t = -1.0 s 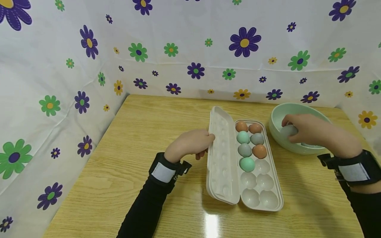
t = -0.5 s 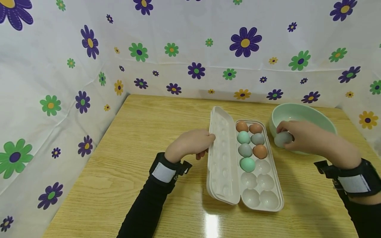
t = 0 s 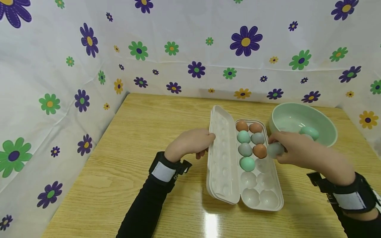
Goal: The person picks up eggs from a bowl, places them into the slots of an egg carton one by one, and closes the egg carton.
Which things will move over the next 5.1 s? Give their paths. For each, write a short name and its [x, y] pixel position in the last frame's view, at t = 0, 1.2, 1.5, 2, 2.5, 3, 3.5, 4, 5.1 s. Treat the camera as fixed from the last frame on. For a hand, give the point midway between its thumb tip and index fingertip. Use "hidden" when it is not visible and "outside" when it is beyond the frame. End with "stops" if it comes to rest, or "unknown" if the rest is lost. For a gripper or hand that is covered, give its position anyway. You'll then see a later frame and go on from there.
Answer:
grey egg: [275, 150] [263, 164] stops
right hand: [262, 149] [250, 164] [249, 163] [249, 162] [248, 163] [249, 162] [250, 159] [254, 149] [272, 124]

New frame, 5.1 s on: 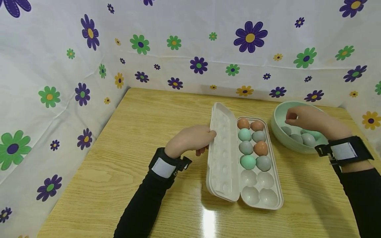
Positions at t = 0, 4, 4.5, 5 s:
mint green egg: [311, 134] hidden hidden [302, 126]

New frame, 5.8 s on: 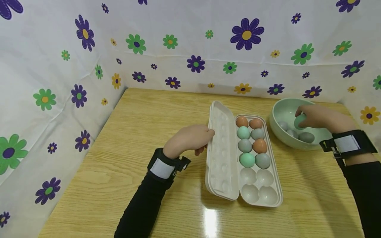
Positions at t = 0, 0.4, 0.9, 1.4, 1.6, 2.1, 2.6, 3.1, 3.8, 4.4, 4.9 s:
mint green egg: [301, 122] [299, 123] [296, 127] [295, 130] [293, 131] [284, 139] [272, 146] [259, 157] [252, 167] [248, 175] [248, 174]
right hand: [285, 121] [284, 122] [282, 125] [281, 128] [279, 130] [268, 138] [256, 146] [246, 157] [238, 169] [236, 175] [236, 174]

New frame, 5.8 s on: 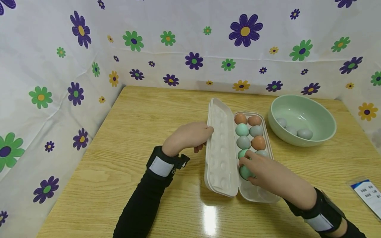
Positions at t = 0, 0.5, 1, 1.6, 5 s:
grey egg: [305, 134] [305, 134] [305, 134] [305, 134] [298, 121]
right hand: [234, 172] [237, 159] [249, 129] [267, 113] [286, 122]

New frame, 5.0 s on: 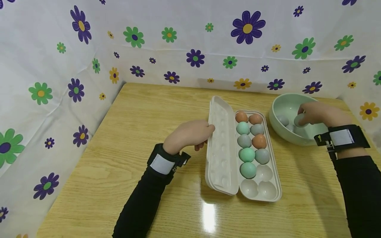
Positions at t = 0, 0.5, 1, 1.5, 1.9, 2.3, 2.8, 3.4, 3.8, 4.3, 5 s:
grey egg: [300, 120] [300, 119] [298, 122] [297, 124] [293, 130] [289, 137] [283, 151] [272, 164] [265, 171] stops
right hand: [287, 121] [286, 120] [285, 120] [284, 123] [280, 130] [274, 138] [267, 151] [258, 164] [254, 169] [251, 172] [251, 171]

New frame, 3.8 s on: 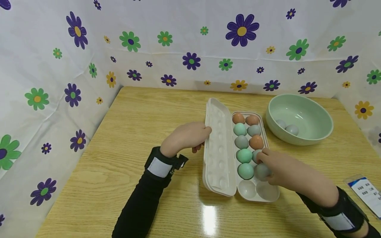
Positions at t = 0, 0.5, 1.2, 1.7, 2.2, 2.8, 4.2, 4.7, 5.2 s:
grey egg: [292, 130] [292, 130] [292, 130] [292, 130] [292, 130] [292, 130] [292, 130] [292, 128] [290, 123]
right hand: [251, 170] [249, 172] [249, 171] [248, 170] [256, 147] [269, 115] [275, 128] [277, 127] [277, 123]

